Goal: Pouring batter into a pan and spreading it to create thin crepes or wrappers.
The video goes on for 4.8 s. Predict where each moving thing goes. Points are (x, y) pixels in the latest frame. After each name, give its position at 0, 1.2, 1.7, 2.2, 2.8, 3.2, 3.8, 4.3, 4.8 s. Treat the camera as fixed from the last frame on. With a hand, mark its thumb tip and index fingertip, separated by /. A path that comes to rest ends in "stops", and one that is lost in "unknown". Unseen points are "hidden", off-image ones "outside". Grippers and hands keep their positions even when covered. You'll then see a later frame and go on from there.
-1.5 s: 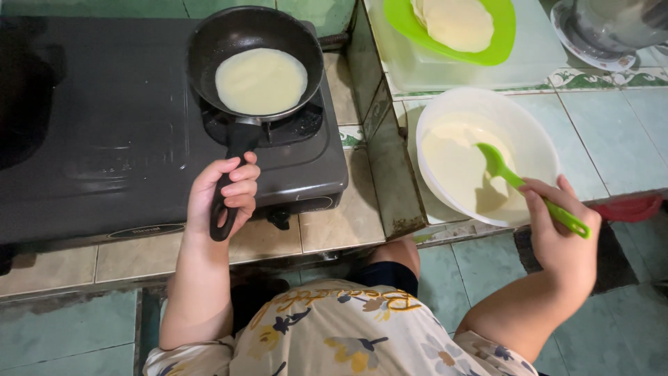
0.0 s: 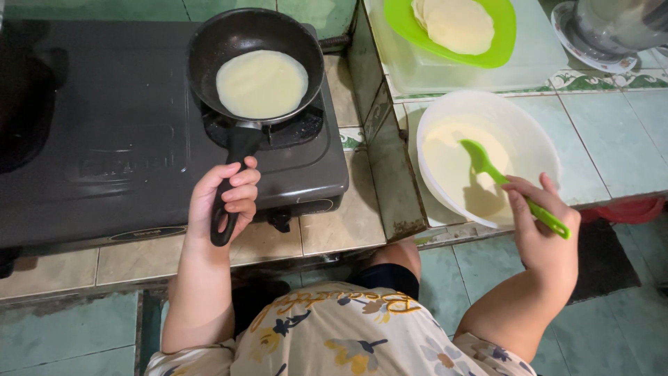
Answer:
black frying pan: (255, 77) (256, 78) (256, 80) (258, 79) (259, 80) (286, 15) outside outside outside
green plastic ladle: (509, 186) (521, 207) (529, 209) (522, 203) (514, 198) (517, 199) (516, 207) (520, 205) (523, 206)
thin cooked crepe: (262, 84) (262, 84) (262, 84) (262, 84) (266, 86) (291, 9) hidden hidden hidden
left hand: (233, 167)/(244, 163) (235, 168)/(246, 164) (236, 167)/(246, 164) (237, 168)/(247, 164) (241, 164)/(248, 165) (266, 91)/(267, 96) outside/(380, 5) (403, 38)/(395, 21) (396, 47)/(394, 29)
right hand: (517, 191)/(509, 184) (528, 213)/(522, 210) (538, 214)/(531, 211) (529, 205)/(522, 200) (519, 201)/(513, 195) (522, 206)/(516, 198) (521, 218)/(515, 209) stops

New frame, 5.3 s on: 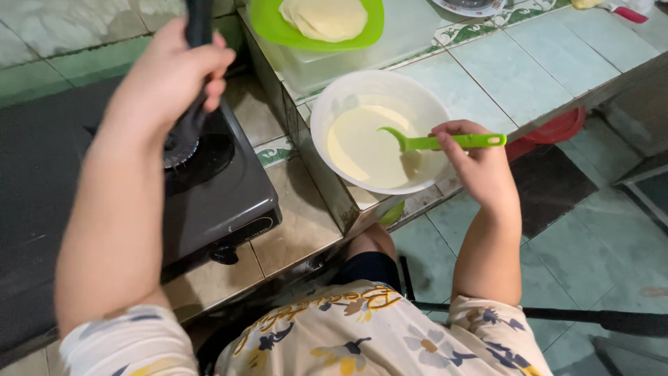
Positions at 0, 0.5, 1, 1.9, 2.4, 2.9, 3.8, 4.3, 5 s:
black frying pan: (198, 21) (176, 89) (181, 110) (209, 144) (217, 147) (230, 152) (228, 160) (215, 160) (211, 156)
green plastic ladle: (440, 142) (446, 122) (446, 117) (446, 108) (447, 110) (450, 104) (421, 67) (306, 133) (267, 132)
left hand: (228, 53)/(217, 48) (161, 243)/(175, 232) (162, 259)/(174, 252) (179, 271)/(193, 263) (188, 272)/(204, 264) (200, 276)/(214, 269) (200, 279)/(213, 272) (196, 279)/(209, 270) (190, 271)/(202, 261)
right hand: (440, 136)/(437, 131) (453, 107)/(445, 114) (474, 101)/(461, 108) (484, 89)/(470, 96) (482, 92)/(471, 98) (489, 87)/(475, 93) (468, 46)/(447, 60) (315, 117)/(312, 122) (274, 143)/(270, 132)

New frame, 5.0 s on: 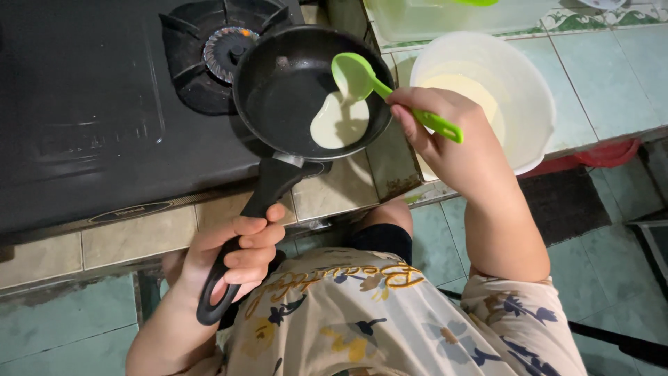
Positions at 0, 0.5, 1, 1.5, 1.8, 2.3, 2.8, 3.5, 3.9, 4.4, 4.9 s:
black frying pan: (311, 103) (317, 102) (327, 96) (336, 79) (334, 72) (328, 73) (320, 73) (312, 73) (303, 76) (301, 99) (314, 102)
green plastic ladle: (391, 96) (395, 95) (408, 103) (417, 104) (419, 98) (416, 100) (413, 98) (432, 89) (426, 94) (426, 100) (428, 99)
left hand: (258, 225)/(270, 216) (257, 221)/(270, 213) (264, 218)/(274, 213) (269, 219)/(279, 212) (271, 224)/(280, 214) (280, 228)/(285, 215) (274, 227)/(277, 216) (269, 214)/(273, 208) (267, 210)/(275, 207) (281, 200)/(264, 228) (285, 202)/(266, 226)
right hand: (394, 111)/(395, 97) (401, 121)/(397, 103) (416, 134)/(411, 111) (422, 132)/(421, 114) (428, 126)/(429, 110) (426, 127)/(428, 113) (424, 126)/(427, 109) (450, 104)/(448, 89) (446, 102)/(443, 89) (447, 105)/(446, 94) (450, 100)/(447, 93)

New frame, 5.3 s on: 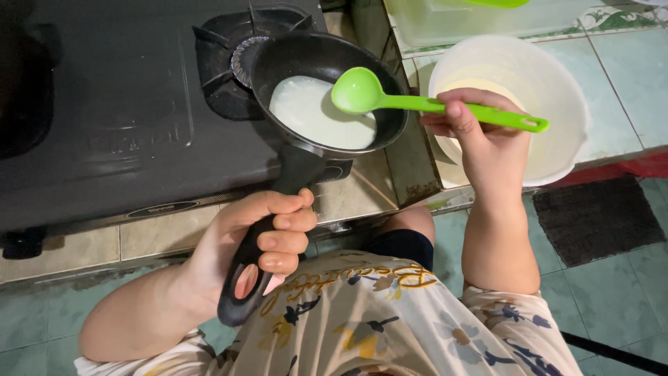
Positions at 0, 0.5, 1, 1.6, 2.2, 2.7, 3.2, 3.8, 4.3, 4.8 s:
black frying pan: (327, 103) (326, 92) (302, 96) (247, 61) (249, 49) (246, 52) (246, 57) (246, 56) (238, 52) (234, 54)
green plastic ladle: (436, 106) (551, 85) (592, 140) (575, 158) (573, 160) (575, 159) (570, 172) (573, 180) (571, 183) (568, 186)
left hand: (292, 197)/(291, 207) (285, 211)/(294, 205) (267, 180)/(278, 185) (228, 128)/(237, 128) (234, 124)/(241, 125) (234, 129)/(241, 127) (239, 147)/(245, 145) (242, 153)/(247, 150) (247, 153)/(251, 150) (227, 150)/(237, 147)
right hand: (452, 102)/(448, 96) (639, 105)/(591, 104) outside/(637, 164) (624, 162)/(598, 165) (609, 166)/(592, 161) (632, 173)/(608, 162) (612, 185)/(625, 164) (610, 184)/(613, 180) (603, 186)/(610, 181) (603, 183)/(599, 181)

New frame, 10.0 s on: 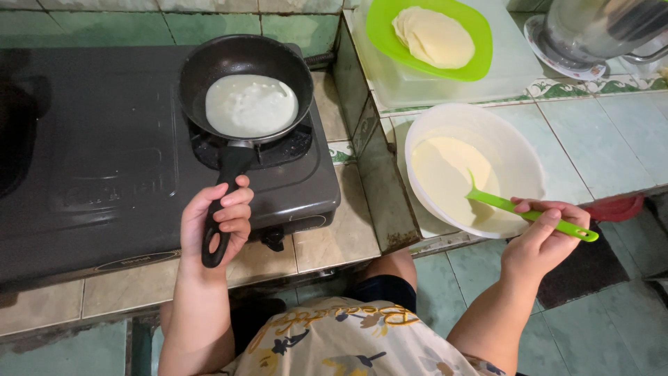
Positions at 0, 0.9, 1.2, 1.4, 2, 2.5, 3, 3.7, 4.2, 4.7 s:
black frying pan: (245, 100) (242, 102) (242, 102) (243, 102) (241, 100) (236, 101) stops
left hand: (221, 188)/(236, 183) (222, 186)/(237, 183) (221, 186)/(236, 183) (220, 185)/(237, 182) (215, 197)/(238, 177) (185, 194)/(222, 179) (195, 248)/(164, 202) (209, 197)/(202, 192) stops

